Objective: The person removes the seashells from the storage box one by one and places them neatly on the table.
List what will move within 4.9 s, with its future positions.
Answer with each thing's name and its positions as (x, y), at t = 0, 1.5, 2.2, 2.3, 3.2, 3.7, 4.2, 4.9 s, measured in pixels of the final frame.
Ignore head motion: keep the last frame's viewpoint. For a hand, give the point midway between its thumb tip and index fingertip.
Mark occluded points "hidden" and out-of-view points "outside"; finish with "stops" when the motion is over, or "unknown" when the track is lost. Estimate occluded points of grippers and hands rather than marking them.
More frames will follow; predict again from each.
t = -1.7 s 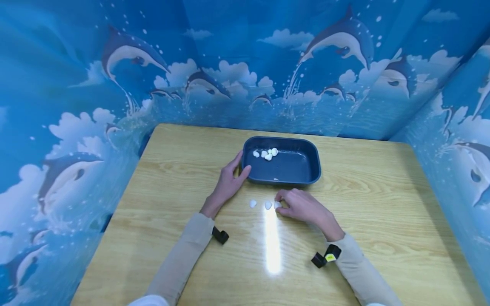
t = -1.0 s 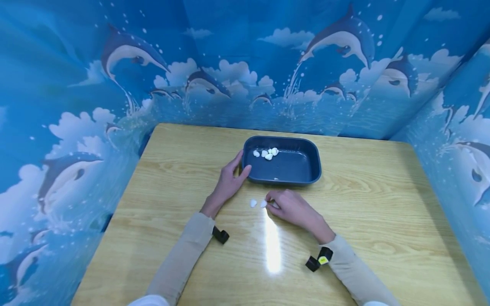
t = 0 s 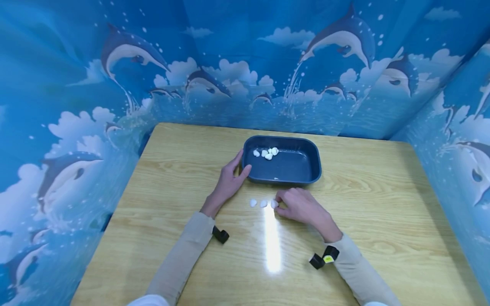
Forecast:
small white seashell: (274, 150) (274, 150) (274, 150) (274, 150) (274, 151) (277, 153) (280, 155) (289, 158)
right hand: (275, 207) (278, 159) (278, 156) (277, 156) (277, 154) (276, 158) (277, 155) (286, 159)

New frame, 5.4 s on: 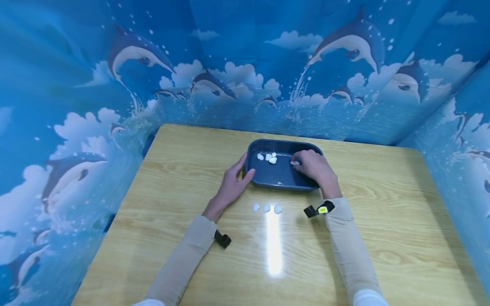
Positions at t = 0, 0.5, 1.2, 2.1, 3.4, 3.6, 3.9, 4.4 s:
small white seashell: (295, 162) (289, 167) (288, 168) (288, 169) (290, 167) (291, 168) (289, 177) (287, 200)
right hand: (292, 164) (286, 167) (287, 169) (287, 170) (290, 168) (291, 170) (290, 179) (288, 202)

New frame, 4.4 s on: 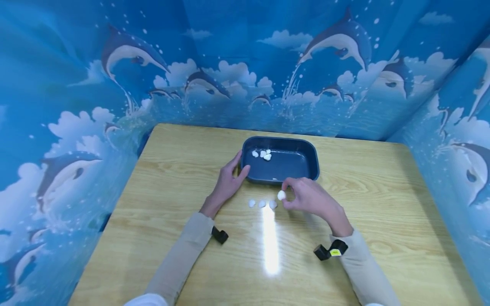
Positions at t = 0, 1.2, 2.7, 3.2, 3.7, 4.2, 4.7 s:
right hand: (283, 197) (285, 206) (275, 162) (269, 160) (268, 164) (270, 165) (277, 163)

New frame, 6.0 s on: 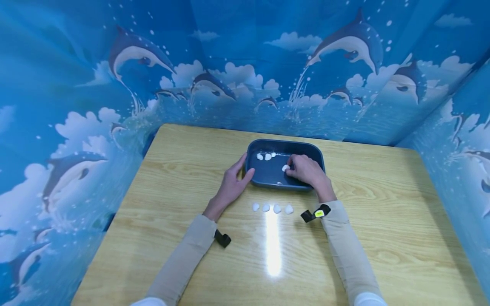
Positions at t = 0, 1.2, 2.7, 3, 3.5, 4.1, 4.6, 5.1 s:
small white seashell: (286, 168) (285, 168) (258, 216) (255, 220) stops
right hand: (286, 169) (286, 169) (257, 216) (256, 222) (255, 224) (254, 214) (267, 189) (265, 166)

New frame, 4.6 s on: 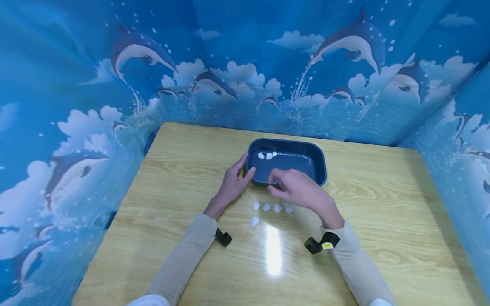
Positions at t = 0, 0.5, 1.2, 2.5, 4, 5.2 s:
small white seashell: (261, 156) (261, 156) (260, 157) (266, 168) (272, 173) (274, 178)
right hand: (268, 188) (267, 165) (261, 160) (264, 169) (271, 173) (276, 179)

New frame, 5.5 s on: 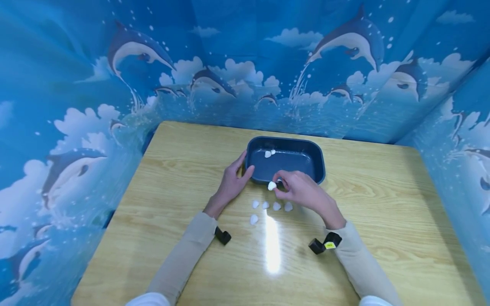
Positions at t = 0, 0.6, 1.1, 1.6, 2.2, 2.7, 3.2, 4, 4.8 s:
small white seashell: (272, 185) (267, 214) (266, 219) stops
small white seashell: (267, 154) (267, 154) (267, 154) (267, 154) (267, 154) (267, 154) (267, 156) (272, 164) (274, 169)
right hand: (273, 188) (267, 215) (266, 220) (270, 204) (275, 166) (272, 164) (269, 159) (271, 163) (276, 169)

